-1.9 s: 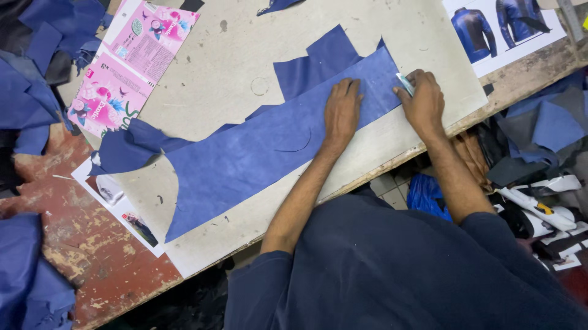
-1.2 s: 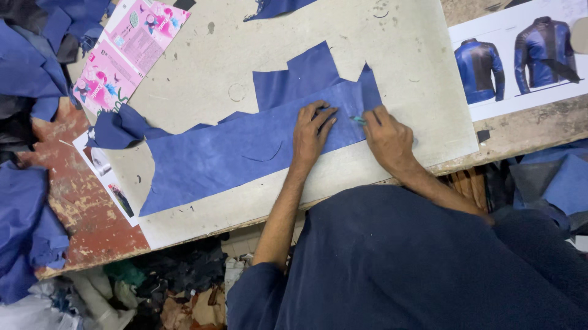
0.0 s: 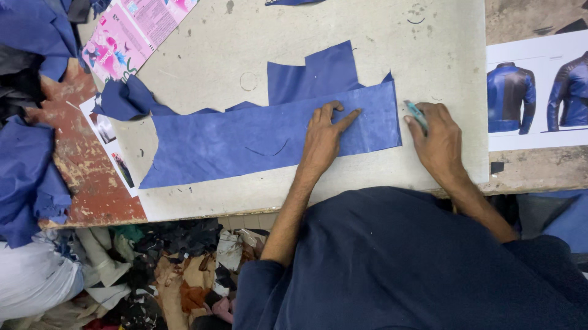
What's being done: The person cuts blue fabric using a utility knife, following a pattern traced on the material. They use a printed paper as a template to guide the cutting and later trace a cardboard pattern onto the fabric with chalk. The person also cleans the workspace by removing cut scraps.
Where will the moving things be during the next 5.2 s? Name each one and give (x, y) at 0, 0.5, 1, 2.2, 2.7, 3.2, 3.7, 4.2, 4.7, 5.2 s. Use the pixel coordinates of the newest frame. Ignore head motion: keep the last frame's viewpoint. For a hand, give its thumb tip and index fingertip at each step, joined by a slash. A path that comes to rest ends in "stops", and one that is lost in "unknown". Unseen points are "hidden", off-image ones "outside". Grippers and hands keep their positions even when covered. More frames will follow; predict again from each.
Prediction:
teal utility knife: (416, 114) (433, 107) (426, 106) (430, 94) (257, 120) (166, 110) (205, 123) (225, 133) (223, 132) (216, 127)
long folded blue leather piece: (274, 138) (274, 138) (274, 138) (274, 138) (278, 128) (254, 131) (252, 130) (261, 132) stops
left hand: (333, 128)/(358, 110) (344, 154)/(357, 141) (346, 178)/(358, 165) (243, 155)/(236, 143) (175, 102)/(142, 88) (163, 95)/(156, 97) (175, 122)/(158, 110) (185, 139)/(184, 133) (181, 131)/(175, 123) (191, 140)/(186, 132)
right hand: (409, 121)/(418, 109) (452, 117)/(453, 104) (422, 138)/(418, 132) (445, 103)/(444, 93) (277, 119)/(277, 114) (189, 108)/(181, 105) (223, 126)/(220, 118) (241, 134)/(234, 128) (238, 132)/(230, 127) (229, 134)/(227, 122)

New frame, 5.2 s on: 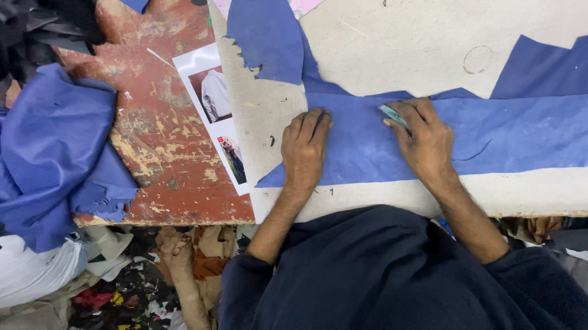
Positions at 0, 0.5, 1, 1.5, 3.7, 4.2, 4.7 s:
teal utility knife: (395, 117) (413, 143) (425, 188) (544, 179) hidden outside (539, 7)
long folded blue leather piece: (469, 136) (472, 140) (482, 144) stops
left hand: (329, 124)/(326, 114) (318, 131)/(318, 120) (349, 136)/(338, 121) (344, 130)/(333, 115) (350, 108)/(321, 96) (332, 179)/(322, 162) (367, 174)/(359, 160)
right hand: (387, 122)/(393, 107) (411, 147)/(414, 134) (418, 189)/(425, 177) (539, 182)/(545, 172) unknown

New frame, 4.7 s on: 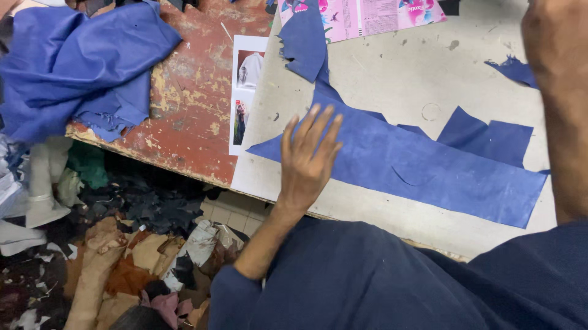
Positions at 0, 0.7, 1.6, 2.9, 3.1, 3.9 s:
teal utility knife: (464, 98) (402, 209) (375, 189) (375, 190) (376, 189) (379, 193)
colorful printed paper template: hidden (355, 169) (338, 152) (337, 154) (338, 154) (342, 154)
left hand: (338, 142)/(338, 117) (316, 160)/(312, 126) (308, 140)/(307, 113) (308, 143)/(308, 116) (309, 142)/(309, 115) (311, 143)/(313, 116)

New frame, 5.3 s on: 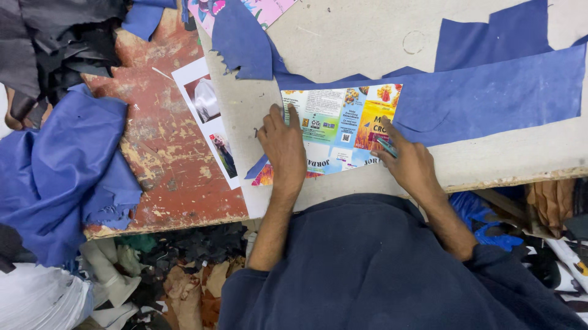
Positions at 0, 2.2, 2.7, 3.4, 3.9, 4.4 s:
teal utility knife: (387, 147) hidden hidden (351, 45) (294, 61) hidden
long folded blue leather piece: (430, 105) (407, 98) (405, 94) (404, 88) (408, 85) (414, 88)
colorful printed paper template: (333, 128) (313, 128) stops
left hand: (297, 129)/(288, 107) (358, 89)/(298, 83) unknown

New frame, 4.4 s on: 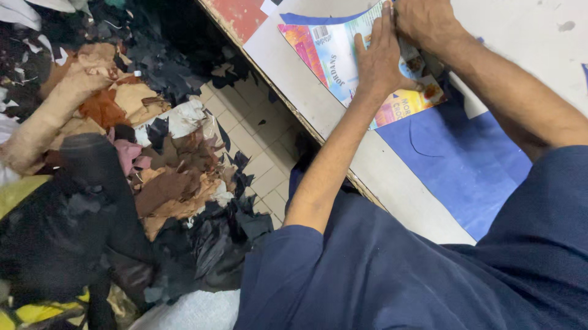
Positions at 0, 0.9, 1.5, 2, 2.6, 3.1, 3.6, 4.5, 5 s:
teal utility knife: hidden hidden (468, 181) (506, 222) (507, 225) (510, 227) (508, 232) (507, 235) (509, 239)
long folded blue leather piece: (432, 138) (432, 135) (432, 135) (432, 141) (433, 141) (438, 147) (442, 153) (446, 158) (445, 160)
colorful printed paper template: (358, 64) (361, 63) (374, 72) stops
left hand: (418, 90)/(389, 12) (417, 79)/(393, 15) (430, 139)/(433, 111) (432, 152)/(434, 106) (430, 148)/(432, 104) (423, 159)/(441, 122) (426, 181)/(429, 174) (418, 188)/(427, 186) (428, 165)/(444, 152)
right hand: (398, 16)/(407, 10) (475, 54)/(478, 55) (461, 185)/(473, 170) (491, 219)/(509, 209) (491, 220)/(511, 211) (492, 221)/(511, 211) (492, 225)/(509, 215) (490, 227)/(506, 219) (490, 231)/(510, 220)

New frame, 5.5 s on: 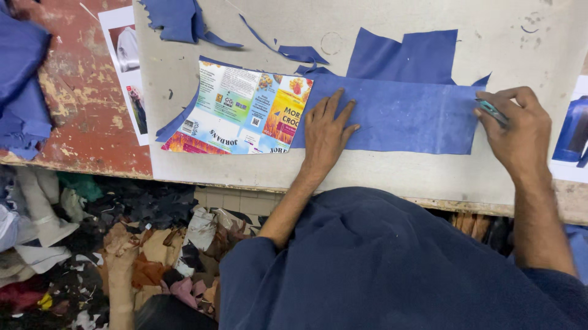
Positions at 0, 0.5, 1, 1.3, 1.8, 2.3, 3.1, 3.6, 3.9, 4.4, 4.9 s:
teal utility knife: (492, 112) (374, 57) (365, 103) (361, 109) (360, 122) (459, 147) hidden hidden hidden (527, 132) (487, 130)
long folded blue leather piece: (372, 115) (372, 117) (363, 123) (363, 126) (366, 127) (370, 120) (350, 113) stops
plain beige cardboard pattern: hidden hidden hidden hidden hidden hidden hidden hidden hidden (386, 97) (386, 121)
left hand: (357, 128)/(352, 101) (356, 131)/(353, 107) (358, 132)/(354, 110) (358, 134)/(354, 112) (354, 134)/(352, 112) (352, 132)/(350, 111) (344, 136)/(345, 122) (278, 130)/(272, 116) (311, 23)/outside (323, 139)/(327, 128) (312, 124)/(304, 94)
right hand: (472, 113)/(475, 97) (358, 71)/(370, 43) (361, 105)/(362, 84) (360, 110)/(361, 100) (372, 126)/(360, 107) (455, 146)/(463, 122) unknown

